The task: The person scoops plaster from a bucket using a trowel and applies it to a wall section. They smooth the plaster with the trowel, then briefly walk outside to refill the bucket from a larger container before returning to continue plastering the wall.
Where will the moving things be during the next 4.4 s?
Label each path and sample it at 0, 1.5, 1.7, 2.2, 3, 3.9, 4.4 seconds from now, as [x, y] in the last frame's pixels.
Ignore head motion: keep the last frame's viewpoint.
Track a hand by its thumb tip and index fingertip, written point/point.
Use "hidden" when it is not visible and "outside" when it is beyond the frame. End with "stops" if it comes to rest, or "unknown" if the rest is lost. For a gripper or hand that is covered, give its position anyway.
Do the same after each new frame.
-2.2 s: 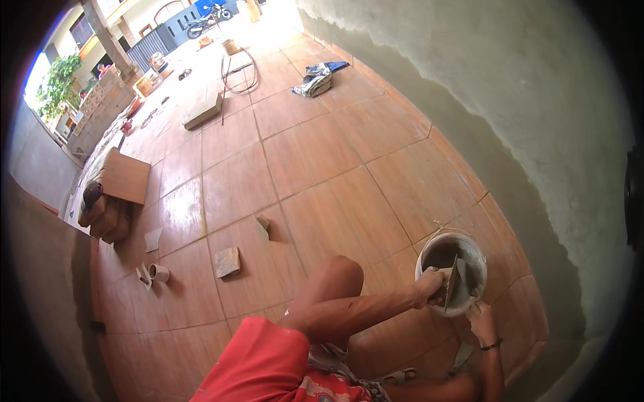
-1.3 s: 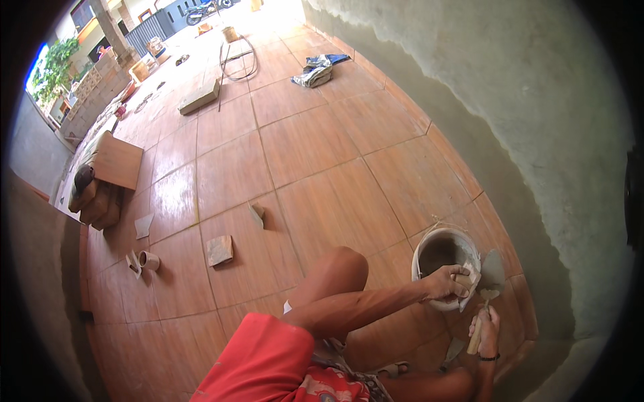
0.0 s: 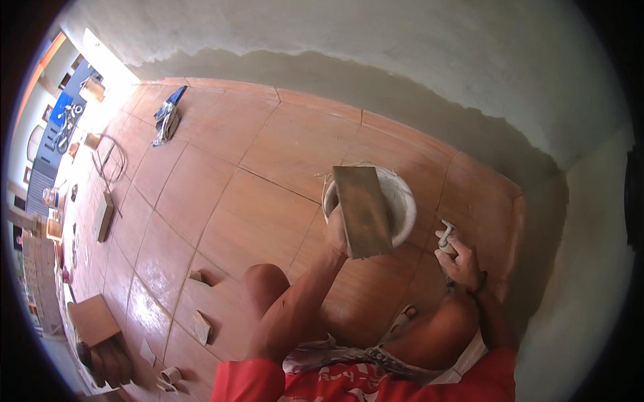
rectangular plastering float: [362, 211] [359, 235] [365, 235] [359, 228] [358, 233] [368, 235] [368, 230]
pointed trowel with wooden handle: [446, 237] [415, 214] [409, 215] [422, 244] [407, 225] [402, 223] [398, 268]
left hand: [350, 194]/[369, 192] [349, 226]/[363, 221] [355, 225]/[370, 222] [350, 217]/[366, 212] [350, 222]/[366, 220] [361, 222]/[376, 220] [359, 222]/[373, 220]
right hand: [439, 253]/[441, 240] [416, 230]/[418, 235] [432, 224]/[424, 240] [447, 258]/[441, 265] [420, 255]/[425, 246] [413, 243]/[419, 239] [422, 278]/[428, 270]

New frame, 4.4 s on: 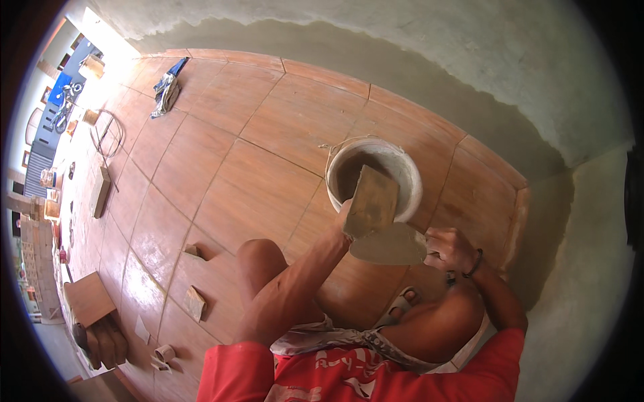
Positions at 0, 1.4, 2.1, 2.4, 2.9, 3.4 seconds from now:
rectangular plastering float: [371, 204] [364, 199] [340, 204] [349, 201] [397, 201] [478, 228]
pointed trowel with wooden handle: [401, 245] [433, 223] [393, 181] [393, 192] [421, 199] [421, 199]
left hand: [362, 195]/[377, 194] [358, 188]/[374, 185] [330, 202]/[340, 189] [341, 203]/[349, 185] [395, 184]/[410, 183] [479, 214]/[486, 218]
right hand: [424, 257]/[431, 249] [454, 241]/[448, 248] [405, 202]/[413, 206] [401, 182]/[407, 179] [482, 291]/[478, 292] [539, 319]/[540, 314]

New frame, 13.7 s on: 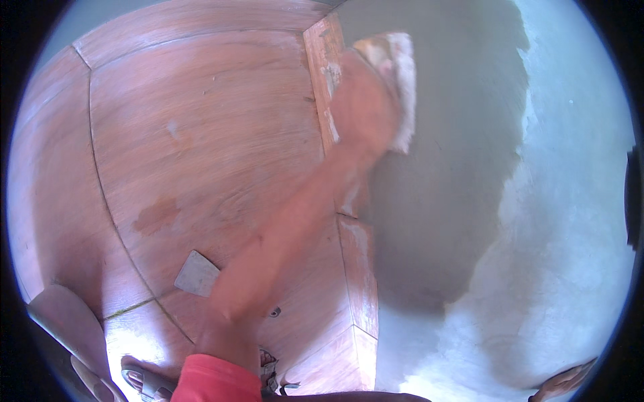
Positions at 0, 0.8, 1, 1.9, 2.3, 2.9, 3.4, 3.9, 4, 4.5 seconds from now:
rectangular plastering float: [394, 88] [407, 299] [566, 302] outside outside hidden hidden hidden hidden hidden
left hand: [384, 70]/[362, 75] [411, 273]/[402, 241] unknown

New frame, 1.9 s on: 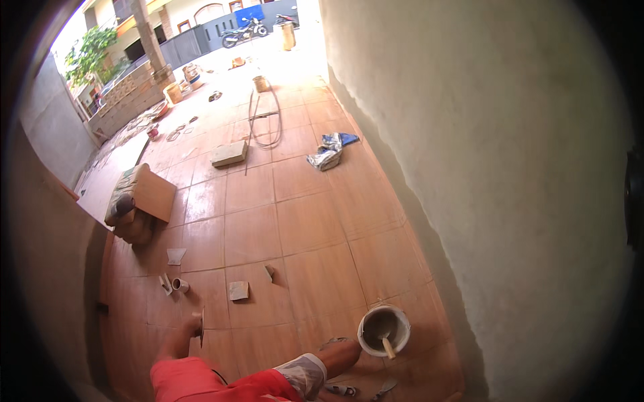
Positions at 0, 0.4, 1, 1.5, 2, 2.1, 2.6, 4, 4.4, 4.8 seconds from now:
rectangular plastering float: [201, 327] [171, 346] [207, 215] [225, 248] [204, 127] [209, 119] [243, 119] [270, 62] [281, 50] [292, 38]
left hand: [210, 319]/[208, 322] [168, 333]/[170, 341] [200, 205]/[204, 215] [218, 238]/[218, 244] [198, 124]/[201, 130] [203, 116]/[206, 120] [236, 118]/[241, 120] [261, 63]/[264, 64] [272, 53]/[276, 54] [287, 43]/[291, 44]
right hand: [446, 392]/[446, 389] [407, 276]/[406, 274] [356, 185]/[357, 190] [381, 114]/[382, 119] [331, 110]/[332, 114] [334, 105]/[334, 110] [334, 61]/[331, 63] [275, 64]/[274, 67] [266, 83]/[269, 88] [261, 83]/[263, 87]

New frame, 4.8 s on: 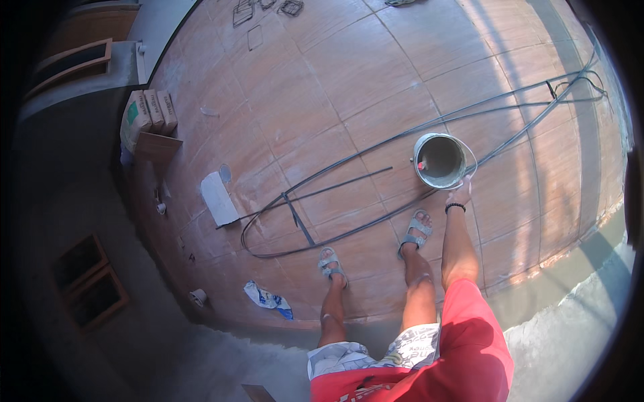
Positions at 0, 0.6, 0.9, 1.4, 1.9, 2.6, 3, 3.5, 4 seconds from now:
rectangular plastering float: [259, 393] [304, 382] [302, 371] [259, 346] [235, 342] [502, 386] hidden hidden hidden
white water pail with handle: [440, 161] [424, 196] [364, 272] [263, 346] outside [532, 388] hidden hidden hidden
left hand: [251, 380]/[258, 381] [293, 384]/[302, 380] [293, 373]/[299, 369] [251, 347]/[255, 342] [228, 343]/[234, 340] [507, 382]/[533, 368] unknown
right hand: [469, 176]/[465, 176] [448, 179]/[448, 180] [409, 238]/[413, 239] [305, 342]/[308, 338] [383, 393]/[386, 385] [534, 379]/[530, 379] unknown

